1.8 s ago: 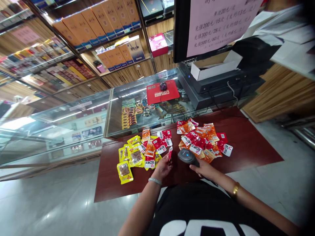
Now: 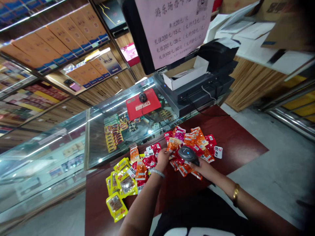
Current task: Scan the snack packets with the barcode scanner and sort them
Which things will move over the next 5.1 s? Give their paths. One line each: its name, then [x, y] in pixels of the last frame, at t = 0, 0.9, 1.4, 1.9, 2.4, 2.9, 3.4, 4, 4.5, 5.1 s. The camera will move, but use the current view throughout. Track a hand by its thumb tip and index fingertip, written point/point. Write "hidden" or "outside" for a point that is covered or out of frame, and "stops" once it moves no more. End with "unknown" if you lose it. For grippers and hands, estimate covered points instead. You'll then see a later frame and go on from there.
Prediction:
handheld barcode scanner: [188, 155] [185, 156] [180, 153] [182, 159] [190, 167] [185, 173] [180, 175] [189, 174] [181, 174] [188, 174]
orange snack packet: [173, 144] [145, 158] [145, 158] hidden hidden hidden hidden hidden hidden hidden
red snack packet: hidden hidden [168, 148] [142, 165] [141, 162] stops
orange snack packet: hidden hidden hidden [171, 168] [175, 166] [170, 171] [165, 172] [174, 164] [166, 169] [157, 174]
left hand: [171, 151]/[170, 152] [174, 141]/[166, 140] [168, 155]/[165, 153] [149, 170]/[139, 169] [175, 173]/[173, 167] [164, 174]/[163, 173] [159, 174]/[159, 175] [172, 173]/[169, 167] [166, 177]/[162, 173] [174, 165]/[172, 161]
right hand: [188, 163]/[186, 157] [185, 164]/[184, 158] [180, 161]/[180, 158] [183, 168]/[183, 164] [190, 176]/[190, 173] [185, 185]/[186, 179] [181, 189]/[181, 182] [188, 184]/[189, 178] [183, 187]/[181, 178] [189, 185]/[187, 177]

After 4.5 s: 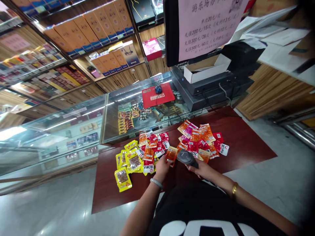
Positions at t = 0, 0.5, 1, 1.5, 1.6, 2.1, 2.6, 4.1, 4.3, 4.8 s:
handheld barcode scanner: [187, 158] [193, 160] [192, 160] [190, 160] [188, 160] [198, 161] [194, 158] [194, 152] [194, 153] [206, 159]
orange snack packet: [171, 155] [162, 159] [162, 159] hidden hidden hidden hidden hidden hidden hidden
orange snack packet: [182, 147] [182, 147] [183, 149] [172, 148] [170, 148] [161, 156] hidden hidden hidden hidden
red snack packet: hidden hidden hidden [185, 145] [185, 145] [188, 144] hidden [164, 151] hidden hidden
left hand: [170, 162]/[167, 158] [179, 154]/[177, 150] [182, 153]/[177, 148] unknown
right hand: [188, 167]/[186, 163] [193, 167]/[191, 163] [194, 168]/[192, 162] [191, 170]/[188, 163] [190, 170]/[188, 163] [198, 169]/[195, 164] [195, 166]/[191, 159] [196, 159]/[192, 155] [196, 160]/[194, 157] [206, 165]/[206, 164]

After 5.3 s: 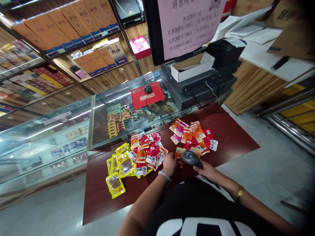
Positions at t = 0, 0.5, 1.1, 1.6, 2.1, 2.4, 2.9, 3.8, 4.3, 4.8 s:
handheld barcode scanner: [191, 159] [186, 160] [200, 160] [187, 154] [203, 161] [205, 161] [189, 157] [195, 151] [192, 148] hidden
orange snack packet: [179, 155] [160, 153] hidden hidden hidden hidden hidden hidden hidden hidden
red snack packet: hidden [188, 146] [185, 147] [172, 151] [170, 151] [170, 151] hidden hidden hidden hidden
orange snack packet: hidden hidden hidden hidden [194, 153] [189, 154] [168, 152] hidden hidden hidden
orange snack packet: [175, 126] [175, 126] [175, 126] [175, 126] [175, 126] [175, 126] [175, 126] [179, 127] [178, 131] [164, 140]
left hand: [178, 158]/[176, 159] [160, 155]/[157, 151] [183, 150]/[181, 148] [170, 155]/[169, 154] [192, 159]/[187, 152] [189, 159]/[183, 154] [168, 158]/[162, 155] [180, 132]/[173, 127] [173, 133]/[174, 134] [159, 144]/[161, 145]
right hand: [192, 167]/[191, 163] [188, 168]/[186, 164] [199, 168]/[198, 164] [188, 163]/[186, 160] [203, 169]/[202, 165] [204, 169]/[204, 166] [190, 165]/[188, 159] [195, 157]/[193, 154] [192, 156]/[191, 152] unknown

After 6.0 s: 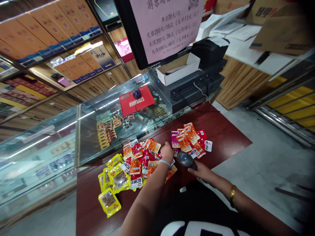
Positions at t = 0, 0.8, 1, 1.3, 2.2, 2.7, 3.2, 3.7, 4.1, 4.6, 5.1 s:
handheld barcode scanner: [186, 160] [180, 163] [185, 161] [189, 161] [185, 161] [192, 161] [181, 161] [195, 162] [198, 161] [195, 160] [179, 162]
magenta snack packet: [175, 151] [150, 148] [151, 151] [151, 151] [151, 151] hidden hidden hidden hidden hidden hidden
magenta snack packet: [175, 139] [175, 139] [175, 139] [174, 138] [151, 146] [150, 152] hidden hidden hidden hidden hidden
orange snack packet: [184, 142] [184, 142] [184, 142] [184, 142] [184, 142] [178, 145] [161, 156] [151, 159] stops
red snack packet: hidden hidden hidden hidden hidden hidden [189, 148] [189, 148] [189, 145] [183, 146] hidden
left hand: [174, 149]/[169, 145] [153, 149]/[149, 147] [169, 143]/[165, 142] [172, 143]/[168, 141] [166, 148]/[161, 143] [175, 144]/[169, 140] [157, 155]/[152, 151] [186, 148]/[179, 142] [183, 149]/[179, 145] [176, 143]/[177, 145] unknown
right hand: [186, 170]/[185, 164] [181, 172]/[180, 166] [186, 170]/[184, 165] [189, 169]/[187, 163] [186, 170]/[184, 164] [192, 169]/[191, 164] [181, 171]/[180, 165] [195, 169]/[193, 165] [197, 169]/[196, 165] [195, 169]/[194, 165] [180, 172]/[178, 165]

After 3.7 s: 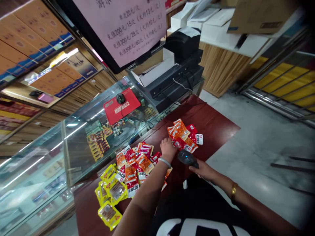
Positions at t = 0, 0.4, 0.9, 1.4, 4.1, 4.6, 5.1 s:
handheld barcode scanner: [188, 159] [190, 158] [187, 157] [171, 163] [183, 158] [182, 154] [182, 153]
red snack packet: hidden hidden hidden [174, 143] [174, 143] [167, 145] [155, 151]
left hand: [178, 146]/[171, 141] [176, 147]/[172, 144] [168, 143]/[169, 144] unknown
right hand: [187, 167]/[187, 162] [190, 166]/[190, 162] [188, 167]/[188, 162] [172, 174]/[171, 166] [183, 166]/[183, 161] [183, 162]/[183, 157] unknown

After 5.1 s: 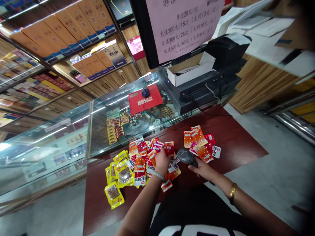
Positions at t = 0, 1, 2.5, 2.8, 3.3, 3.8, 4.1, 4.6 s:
handheld barcode scanner: [196, 159] [196, 157] [195, 167] [196, 167] [204, 161] [198, 160] [199, 161] [197, 160]
orange snack packet: [188, 138] [179, 141] [170, 140] stops
orange snack packet: [204, 153] [204, 153] [181, 150] [172, 147] hidden hidden hidden hidden
orange snack packet: [199, 137] [199, 137] [199, 137] [199, 137] [201, 138] [189, 146] [187, 141] [186, 150]
left hand: [170, 155]/[165, 149] [177, 141]/[174, 141] [177, 149]/[179, 149] [174, 147]/[172, 142] [193, 142]/[191, 135] [183, 150]/[181, 141] [182, 143]/[181, 141] [181, 152]/[180, 150]

